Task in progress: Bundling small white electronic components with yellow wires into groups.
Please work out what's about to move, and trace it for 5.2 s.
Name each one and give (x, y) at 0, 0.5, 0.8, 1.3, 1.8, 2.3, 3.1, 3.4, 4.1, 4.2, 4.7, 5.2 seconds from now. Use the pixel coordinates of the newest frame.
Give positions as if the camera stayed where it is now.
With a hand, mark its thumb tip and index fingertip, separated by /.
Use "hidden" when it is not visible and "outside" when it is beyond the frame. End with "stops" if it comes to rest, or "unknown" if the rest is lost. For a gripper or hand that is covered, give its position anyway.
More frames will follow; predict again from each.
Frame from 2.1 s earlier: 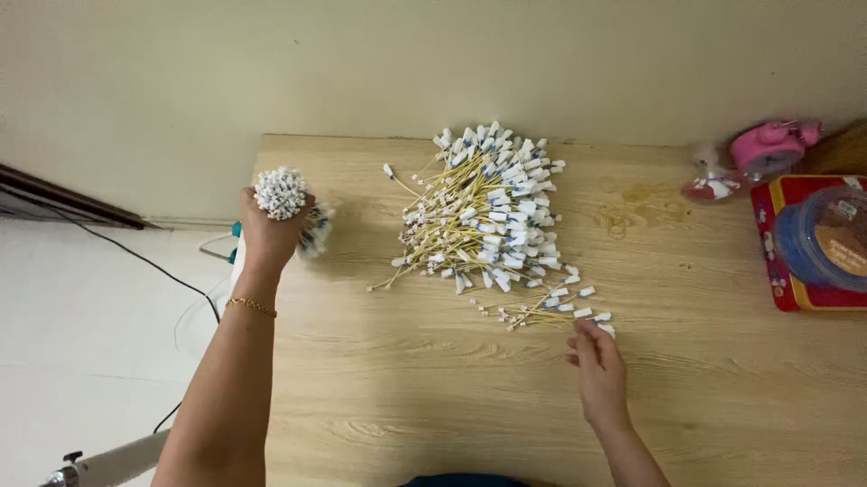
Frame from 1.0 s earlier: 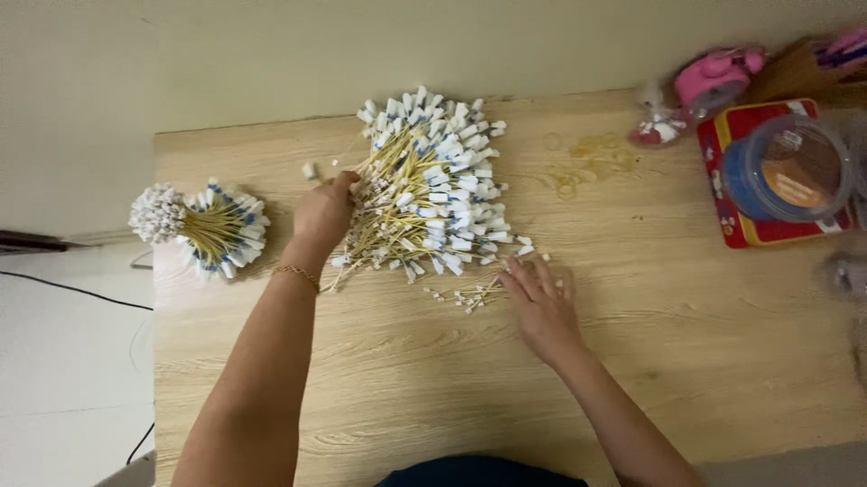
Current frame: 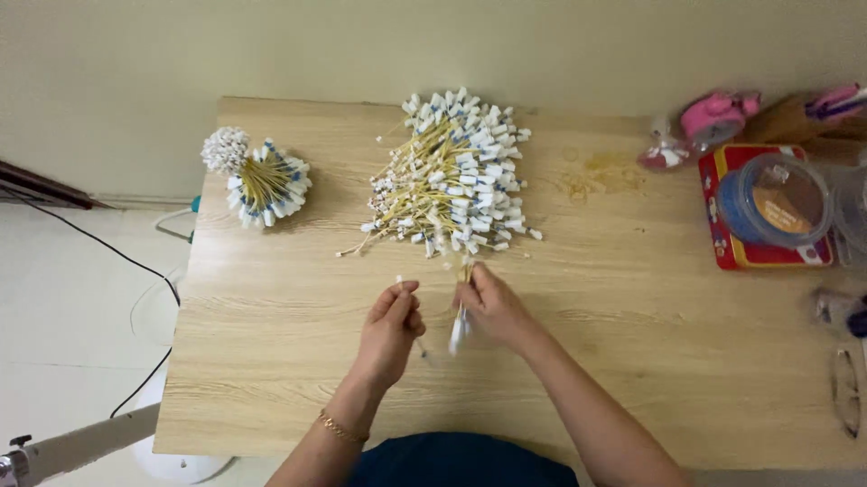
untied bunch of yellow wires with white connectors: (462, 300) (448, 290) (446, 307) (413, 311) (432, 317) (399, 344) (397, 338) (401, 337) (401, 335) (403, 338) (393, 333) (400, 348)
small handful of yellow wires with white connectors: hidden hidden hidden hidden hidden hidden hidden hidden (454, 119) (466, 119) (494, 260) (479, 286)
left hand: (406, 292)/(414, 284) (464, 302)/(470, 291) (449, 295)/(466, 299) (457, 307)/(466, 315) (434, 302)/(440, 301) (389, 309)/(401, 308) (393, 303)/(407, 302) (398, 302)/(411, 301) (396, 300)/(409, 299) (397, 299)/(410, 298) (388, 291)/(399, 289) (393, 303)/(407, 303)
right hand: (460, 289)/(462, 293) (456, 323)/(447, 319) (490, 283)/(480, 251) (412, 351)/(412, 299) (507, 247)/(498, 255) (550, 237)/(540, 235) (428, 197)/(422, 185) (459, 141)/(438, 130) (464, 125)/(449, 121) (456, 131)/(472, 138) (485, 264)/(481, 245) (477, 286)/(481, 259)

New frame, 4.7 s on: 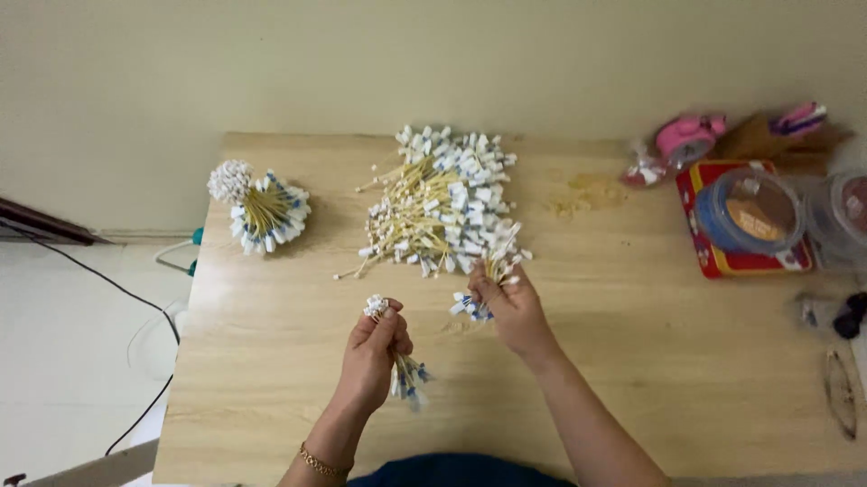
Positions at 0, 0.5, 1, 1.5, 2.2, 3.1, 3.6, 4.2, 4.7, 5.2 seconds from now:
untied bunch of yellow wires with white connectors: (396, 352) (401, 365) (413, 359) (435, 336) (431, 321) (445, 315) (391, 358) (395, 364) (397, 370) (400, 380)
small handful of yellow wires with white connectors: (489, 279) (475, 304) (469, 312) (462, 314) (468, 305) hidden hidden hidden hidden hidden
small handful of yellow wires with white connectors: hidden hidden hidden hidden hidden hidden hidden hidden (433, 207) (451, 198)
left hand: (389, 312)/(399, 310) (394, 324)/(407, 323) (414, 315)/(428, 314) (451, 304)/(458, 306) (439, 296)/(450, 295) (455, 324)/(473, 319) (370, 323)/(388, 328) (370, 321)/(388, 319) (371, 323)/(393, 325) (377, 331)/(398, 333)
right hand: (481, 282)/(476, 265) (474, 305)/(476, 278) (464, 314)/(476, 278) (457, 313)/(460, 272) (469, 300)/(480, 255) (443, 321)/(444, 269) (458, 255)/(444, 249) (410, 228)/(418, 210) (432, 228)/(428, 218) (438, 199)/(440, 194)

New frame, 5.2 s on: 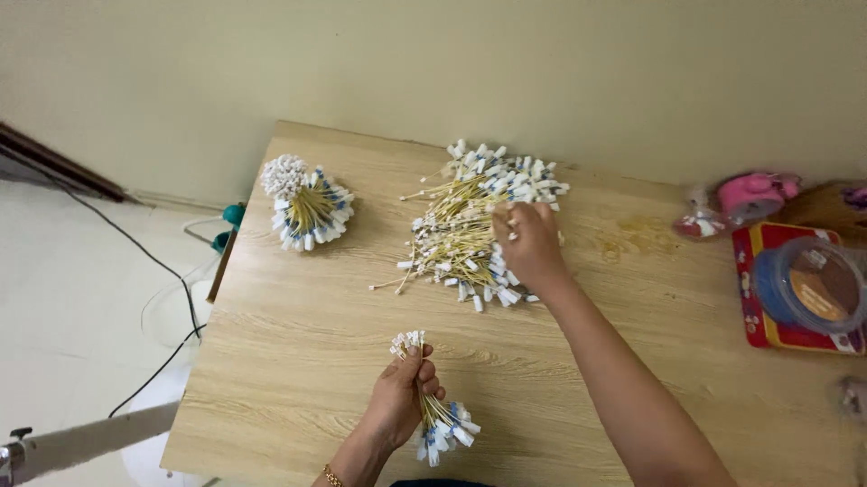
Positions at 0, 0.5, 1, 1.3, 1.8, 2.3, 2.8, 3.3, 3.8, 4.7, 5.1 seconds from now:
untied bunch of yellow wires with white connectors: (428, 399) (442, 413) (451, 418) (471, 394) (487, 374) (491, 372) (433, 390) (435, 389) (439, 386) (438, 382) (439, 379)
small handful of yellow wires with white connectors: (507, 223) (604, 285) (538, 361) (529, 351) (527, 360) hidden hidden hidden hidden hidden hidden
left hand: (411, 345)/(430, 350) (431, 356)/(449, 363) (440, 360)/(458, 366) (485, 379)/(493, 367) (501, 378)/(511, 352) (493, 379)/(504, 378) (429, 356)/(439, 377) (433, 360)/(443, 381) (438, 358)/(445, 380) (433, 363)/(443, 366) (434, 360)/(444, 365)
right hand: (494, 222)/(495, 216) (595, 271)/(573, 268) (532, 348)/(521, 340) (525, 338)/(509, 336) (514, 348)/(488, 325) (508, 366)/(494, 322) (581, 310)/(591, 303) (596, 265)/(571, 251) (525, 201)/(525, 217) (545, 184)/(519, 187) (546, 184)/(524, 169)

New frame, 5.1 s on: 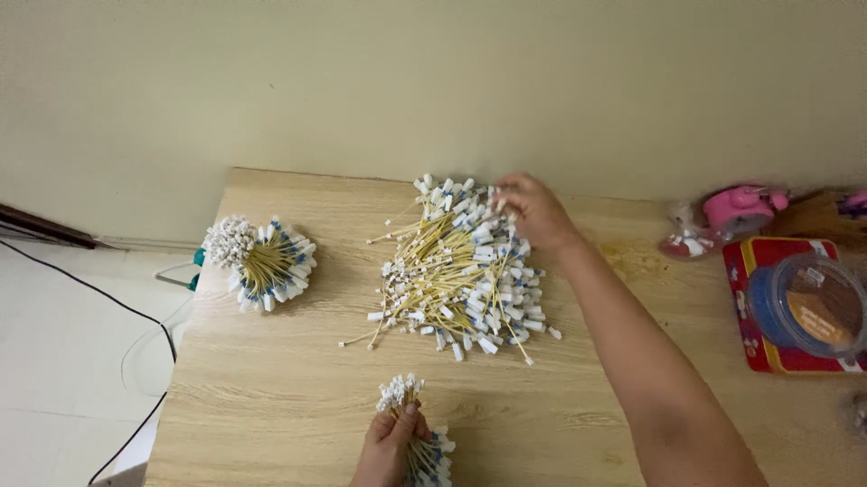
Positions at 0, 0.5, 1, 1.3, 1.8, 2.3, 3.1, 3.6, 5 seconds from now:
untied bunch of yellow wires with white connectors: (416, 430) (417, 452) (411, 450) (409, 452) (385, 467) (377, 463) (401, 468) (421, 437) (423, 448)
small handful of yellow wires with white connectors: hidden hidden (474, 254) (486, 277) (502, 367) (445, 380) (503, 390) (473, 402) hidden
left hand: (409, 409)/(421, 413) (414, 420)/(424, 443) (408, 418)/(417, 437) (406, 421)/(416, 444) (377, 426)/(391, 429) (363, 423)/(378, 424) (391, 427)/(404, 430) (432, 442)/(441, 442) (427, 433)/(437, 442)
right hand: (514, 213)/(488, 200) (479, 255)/(492, 276) (471, 265)/(476, 260) (478, 290)/(486, 283) (491, 369)/(508, 364) (439, 379)/(440, 385) (492, 379)/(484, 375) (460, 395)/(448, 389) (412, 379)/(395, 357)

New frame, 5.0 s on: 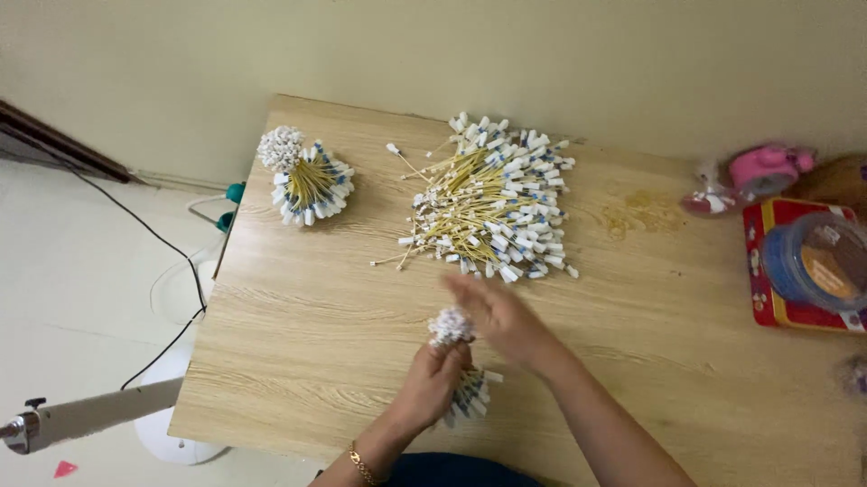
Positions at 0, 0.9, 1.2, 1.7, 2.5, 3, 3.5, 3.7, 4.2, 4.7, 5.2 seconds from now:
untied bunch of yellow wires with white connectors: (458, 360) (429, 360) (424, 357) (426, 363) (426, 377) (432, 384) (426, 393) (426, 393) (428, 380) (462, 332) (457, 321)
small handful of yellow wires with white connectors: hidden hidden hidden (504, 173) (495, 274) (507, 336) (505, 331) (504, 327) (525, 305) (490, 310) hidden
left hand: (463, 348)/(471, 356) (424, 336)/(438, 341) (421, 333)/(432, 352) (422, 336)/(435, 349) (426, 350)/(437, 364) (430, 357)/(442, 358) (423, 360)/(436, 363) (425, 362)/(438, 366) (430, 352)/(444, 367) (474, 332)/(482, 332) (471, 332)/(479, 333)
right hand: (459, 288)/(439, 275) (477, 204)/(474, 188) (478, 203)/(482, 189) (502, 181)/(501, 171) (505, 310)/(502, 256) (490, 360)/(501, 329) (479, 353)/(482, 309) (478, 328)/(487, 324) (528, 291)/(513, 277) (469, 323)/(474, 318) (459, 313)/(461, 318)

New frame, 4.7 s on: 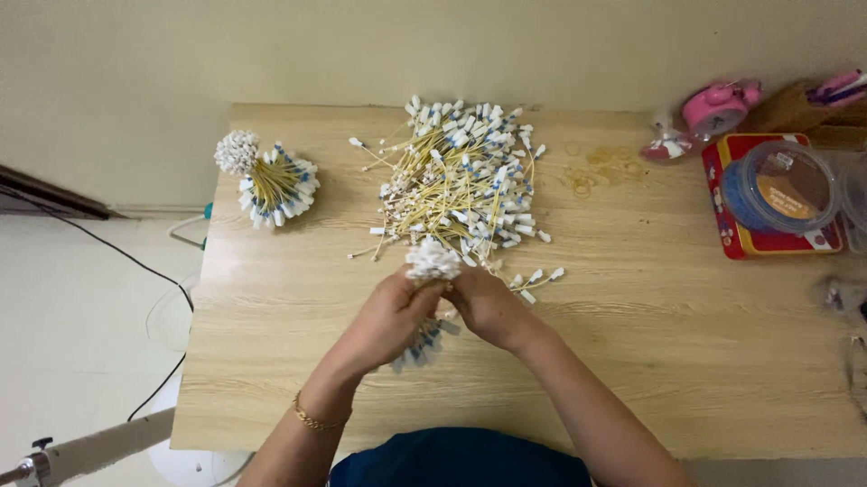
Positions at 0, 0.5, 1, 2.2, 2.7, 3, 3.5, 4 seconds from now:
untied bunch of yellow wires with white connectors: (427, 298) (424, 291) (431, 287) (357, 337) (365, 337) stops
left hand: (437, 295)/(447, 295) (435, 295)/(445, 297) (440, 288)/(451, 288) (341, 305)/(349, 302) (351, 308)/(360, 304) stops
right hand: (438, 292)/(445, 288) (428, 284)/(432, 289) (453, 272)/(436, 265) (489, 285)/(482, 286) (513, 261)/(499, 255) (505, 264)/(496, 252) (493, 262)/(492, 247) (482, 230)/(490, 232)

